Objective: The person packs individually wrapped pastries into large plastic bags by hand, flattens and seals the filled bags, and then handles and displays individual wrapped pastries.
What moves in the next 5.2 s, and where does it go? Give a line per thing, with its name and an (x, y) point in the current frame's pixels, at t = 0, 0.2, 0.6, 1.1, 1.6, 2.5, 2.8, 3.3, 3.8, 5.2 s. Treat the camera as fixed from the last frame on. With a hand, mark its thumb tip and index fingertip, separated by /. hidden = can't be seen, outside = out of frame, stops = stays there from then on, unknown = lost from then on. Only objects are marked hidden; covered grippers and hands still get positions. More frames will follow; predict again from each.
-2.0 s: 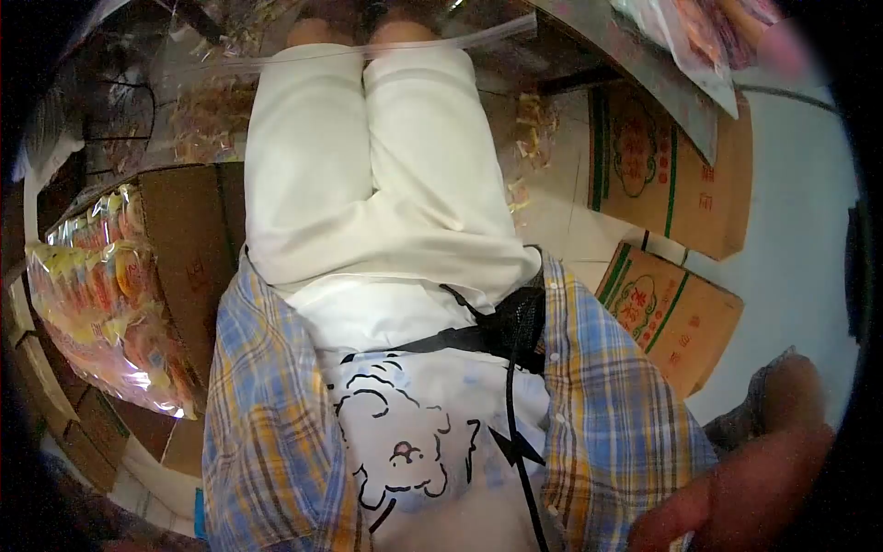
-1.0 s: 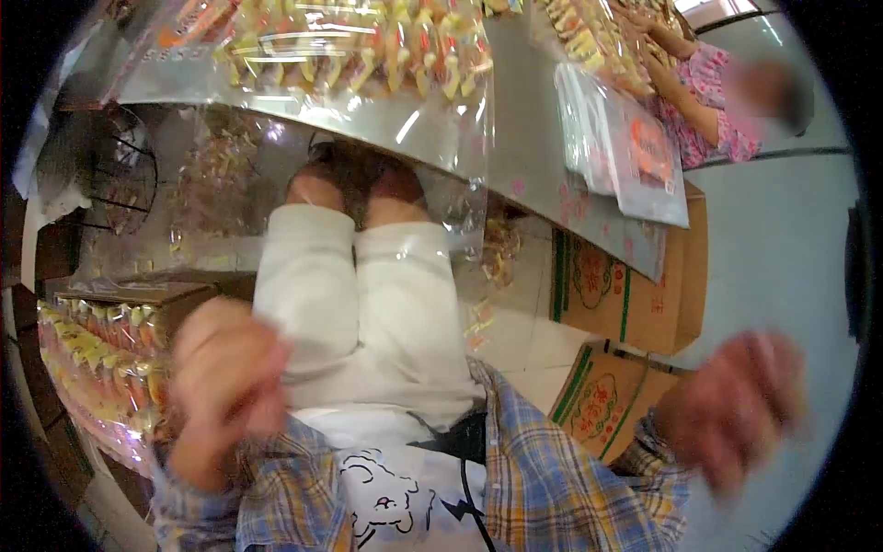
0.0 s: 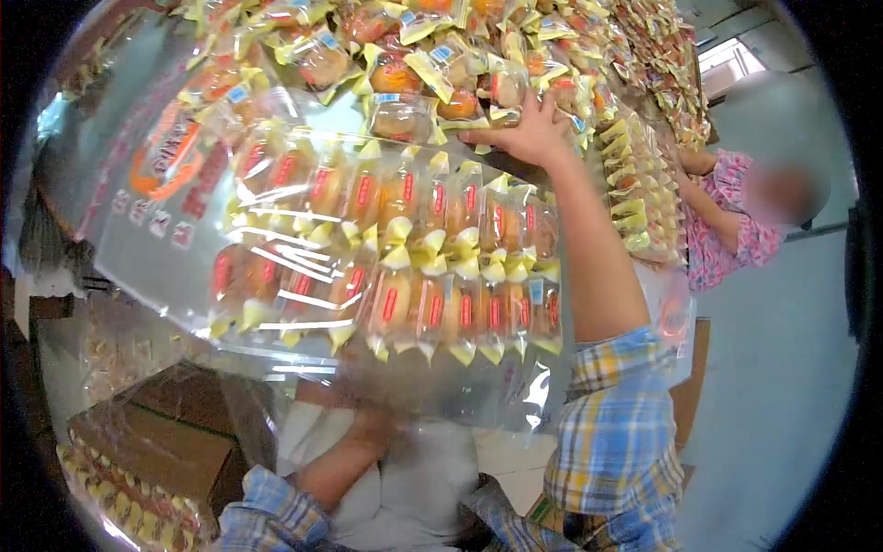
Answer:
two joined wrapped pastries: (508, 86) (508, 86) (508, 86) (511, 59) (505, 50) hidden hidden outside outside outside
handful of wrapped pastries: hidden hidden hidden (540, 120) (558, 122) (802, 310) (723, 512) (664, 482) (636, 443) (578, 356)
left hand: (410, 411)/(406, 400) (409, 409)/(405, 398) (406, 409)/(402, 396) (403, 410)/(400, 394) (403, 411)/(400, 392) (401, 421)/(399, 400) outside/(465, 524) (434, 543)/(499, 514) (457, 540)/(457, 502) (472, 543)/(473, 523)
right hand: (465, 142)/(530, 82) (474, 130)/(532, 77) (487, 115)/(535, 85) (509, 114)/(527, 85) (532, 103)/(531, 98) (770, 352)/(787, 282) (696, 514)/(697, 536) (644, 535)/(632, 472) (606, 457)/(637, 439) (533, 366)/(567, 344)

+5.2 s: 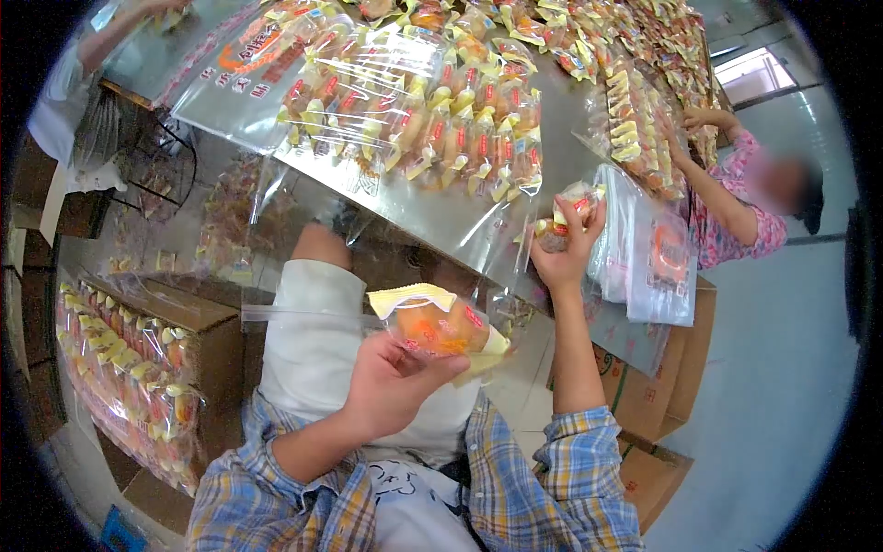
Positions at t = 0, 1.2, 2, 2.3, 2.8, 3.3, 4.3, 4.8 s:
two joined wrapped pastries: (441, 328) (438, 331) (395, 383) (419, 359) (316, 269) (240, 189) (213, 227) (224, 234)
left hand: (456, 362)/(459, 339) (435, 359)/(452, 341) (409, 412)/(420, 393) (418, 370)/(417, 361) (381, 218)/(371, 209) (230, 188)/(237, 189) (173, 239)/(202, 204) (198, 258)/(221, 195)

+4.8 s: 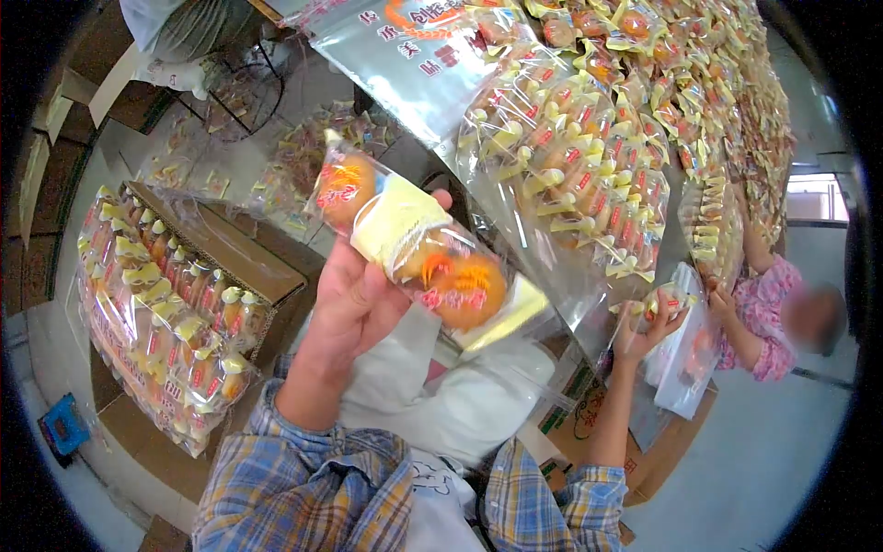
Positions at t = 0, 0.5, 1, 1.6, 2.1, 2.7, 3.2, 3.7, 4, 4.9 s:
two joined wrapped pastries: (407, 241) (419, 265) (405, 279) (416, 273) (439, 267) (430, 304) (434, 296) (446, 311) (484, 374) (418, 318)
left hand: (378, 265)/(398, 184) (395, 299)/(412, 212) (405, 289)/(424, 227) (416, 267)/(421, 238) (420, 294)/(426, 249) (447, 335)/(432, 267) (448, 327)/(430, 259) (453, 357)/(444, 294) (466, 390)/(475, 390) (370, 332)/(447, 276)

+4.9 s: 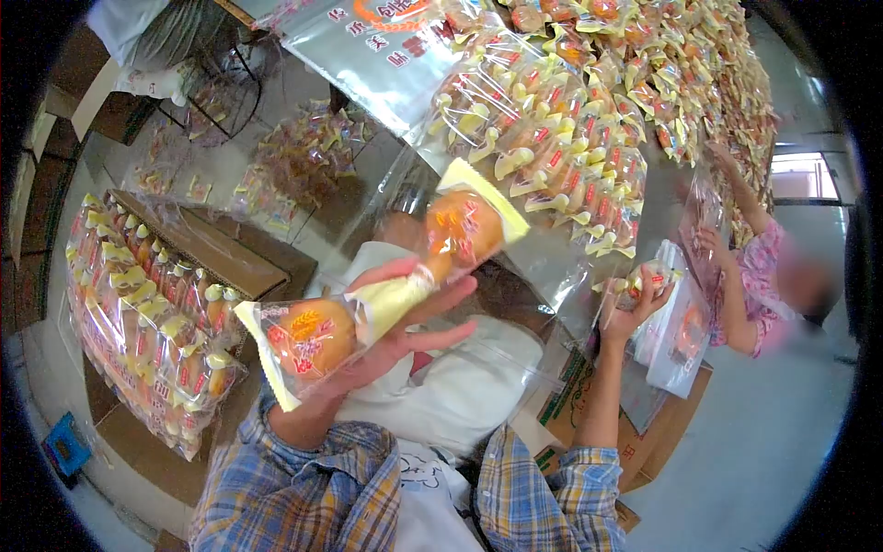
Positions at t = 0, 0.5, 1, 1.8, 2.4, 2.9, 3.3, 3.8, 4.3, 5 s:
two joined wrapped pastries: (386, 297) (334, 228) (342, 269) (392, 293) (408, 325) (411, 337) (395, 328) (402, 343) (404, 354) (427, 357)
left hand: (339, 311)/(414, 254) (373, 307)/(295, 208) (335, 287)/(330, 238) (389, 338)/(397, 229) (379, 327)/(406, 248) (371, 310)/(417, 258) (360, 349)/(389, 243) (373, 419)/(409, 261) (378, 436)/(419, 274) (402, 432)/(430, 287)

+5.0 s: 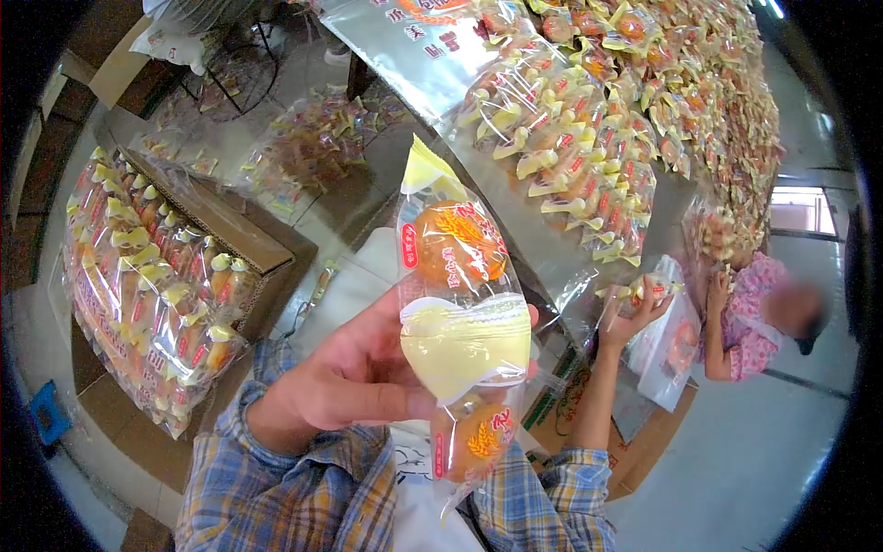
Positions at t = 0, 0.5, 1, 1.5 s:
two joined wrapped pastries: (464, 335) (472, 331) (491, 327) (485, 324)
left hand: (432, 412)/(469, 268) (448, 404)/(469, 282) (476, 370)/(489, 303) (473, 380)/(483, 287)

